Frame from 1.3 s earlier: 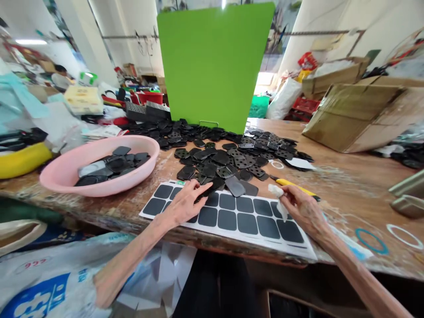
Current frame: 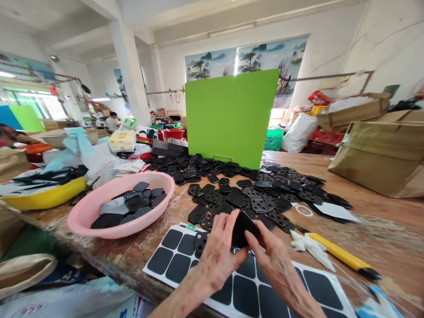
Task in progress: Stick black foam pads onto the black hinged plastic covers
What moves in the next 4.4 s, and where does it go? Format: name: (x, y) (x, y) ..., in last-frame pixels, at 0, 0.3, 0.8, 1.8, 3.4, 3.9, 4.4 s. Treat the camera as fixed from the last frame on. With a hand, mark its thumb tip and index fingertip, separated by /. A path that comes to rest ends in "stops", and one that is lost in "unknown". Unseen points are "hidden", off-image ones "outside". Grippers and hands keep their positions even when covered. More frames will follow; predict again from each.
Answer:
yellow utility knife: (338, 253) (338, 253) (338, 253) (338, 253) (338, 253) (338, 253) (331, 237)
black hinged plastic cover: (243, 230) (218, 300) outside outside outside outside outside
left hand: (245, 246)/(240, 210) (215, 285)/(216, 268) outside outside outside outside/(198, 311) outside
right hand: (249, 233)/(244, 225) outside/(226, 306) outside outside outside outside (341, 251)/(342, 246)

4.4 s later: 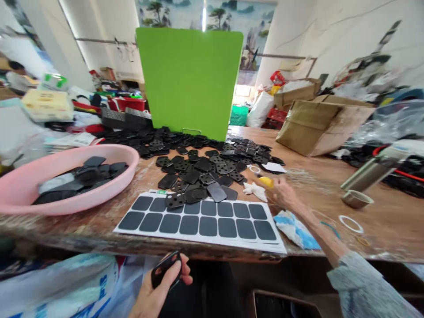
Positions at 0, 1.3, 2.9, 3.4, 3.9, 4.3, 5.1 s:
yellow utility knife: (267, 182) (228, 292) (237, 184) (199, 277) outside outside (247, 317)
black hinged plastic cover: (168, 269) (171, 302) (219, 193) (211, 208) stops
black hinged plastic cover: hidden hidden hidden (178, 270) outside outside (199, 313)
left hand: (182, 260)/(186, 262) (170, 277)/(180, 277) unknown
right hand: (271, 189)/(272, 186) (213, 299)/(213, 284) (232, 188)/(236, 189) (188, 285)/(186, 275) outside outside (227, 313)/outside

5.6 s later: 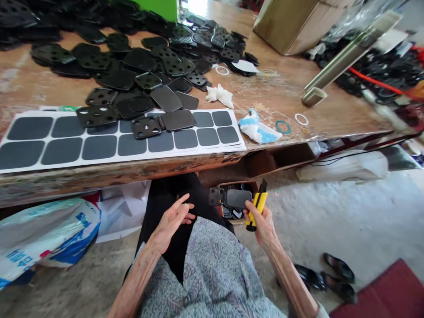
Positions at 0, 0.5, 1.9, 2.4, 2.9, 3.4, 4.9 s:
yellow utility knife: (257, 208) (257, 220) hidden hidden (205, 191) (158, 233) (207, 207)
black hinged plastic cover: (227, 197) (237, 206) hidden hidden hidden hidden hidden
black hinged plastic cover: hidden hidden hidden (70, 77) (69, 138) (147, 210) (160, 216)
left hand: (191, 205)/(191, 198) (214, 198)/(213, 198) (71, 61)/(62, 61) (79, 84)/(67, 77) (39, 134)/(78, 111) (142, 205)/(152, 190) (113, 225)/(130, 197)
right hand: (244, 201)/(247, 205) (253, 211)/(250, 211) unknown

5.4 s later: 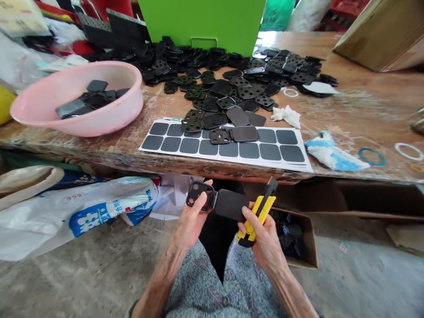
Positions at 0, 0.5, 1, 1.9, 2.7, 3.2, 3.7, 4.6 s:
yellow utility knife: (258, 216) (217, 210) (217, 208) (256, 193) (273, 105) (229, 163) (234, 215) (256, 211)
black hinged plastic cover: (216, 201) (200, 196) (201, 198) (214, 182) (235, 108) (233, 118) stops
black hinged plastic cover: hidden hidden hidden hidden (190, 86) (205, 151) (210, 198) (216, 204)
left hand: (206, 193)/(209, 182) (201, 193)/(204, 182) (198, 203)/(206, 188) (180, 160)/(186, 157) (194, 82)/(189, 83) (201, 156)/(190, 144) (208, 197)/(213, 191) (208, 198)/(210, 196)
right hand: (244, 208)/(246, 207) (228, 212)/(215, 200) (232, 209)/(215, 198) (242, 182)/(246, 191) (259, 99)/(262, 105) (218, 162)/(214, 164) (234, 210)/(222, 202) (239, 206)/(247, 220)

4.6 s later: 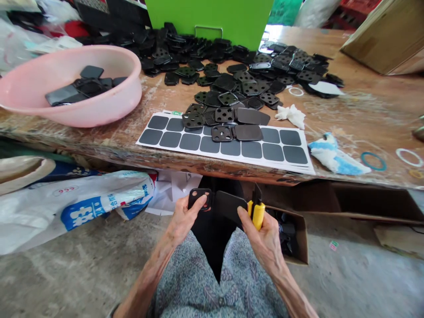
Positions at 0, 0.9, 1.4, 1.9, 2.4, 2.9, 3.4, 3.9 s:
yellow utility knife: (256, 212) (262, 215) (262, 219) (252, 216) (254, 220) (248, 220) (238, 216) (247, 204)
black hinged plastic cover: (215, 203) (223, 207) (224, 204) (216, 203) (215, 204) (210, 202) (198, 205) (203, 206)
left hand: (207, 197)/(209, 195) (218, 200)/(218, 200) (212, 191)/(216, 199) (207, 193)/(210, 192) (207, 194)/(208, 193) (196, 187)/(206, 185) (198, 199)/(203, 192) (192, 206)/(195, 204)
right hand: (239, 206)/(246, 220) (250, 207)/(252, 216) (251, 211)/(251, 213) (239, 210)/(243, 215) (241, 214)/(244, 222) (235, 213)/(237, 208) (225, 211)/(226, 211) (231, 204)/(235, 205)

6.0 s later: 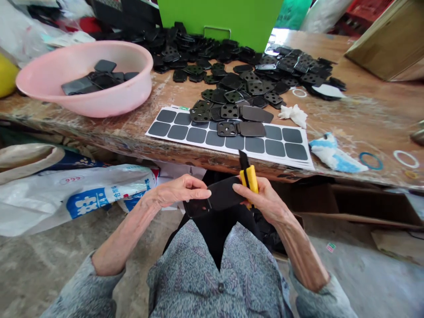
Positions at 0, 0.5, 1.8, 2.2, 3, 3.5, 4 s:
yellow utility knife: (248, 179) (240, 202) (251, 191) (315, 129) (318, 113) (331, 116) (331, 116)
black hinged plastic cover: (211, 200) (208, 181) (217, 193) (215, 159) (225, 129) (233, 130) (258, 121)
left hand: (212, 196)/(209, 201) (207, 178)/(207, 175) (205, 183)/(211, 189) (203, 152)/(214, 151) (214, 130)/(222, 123) (220, 133)/(231, 123) (253, 110)/(263, 104)
right hand: (233, 183)/(234, 184) (225, 197)/(224, 198) (234, 192)/(234, 194) (308, 125)/(303, 133) (317, 107)/(320, 114) (245, 156)/(241, 160) (350, 132)/(346, 138)

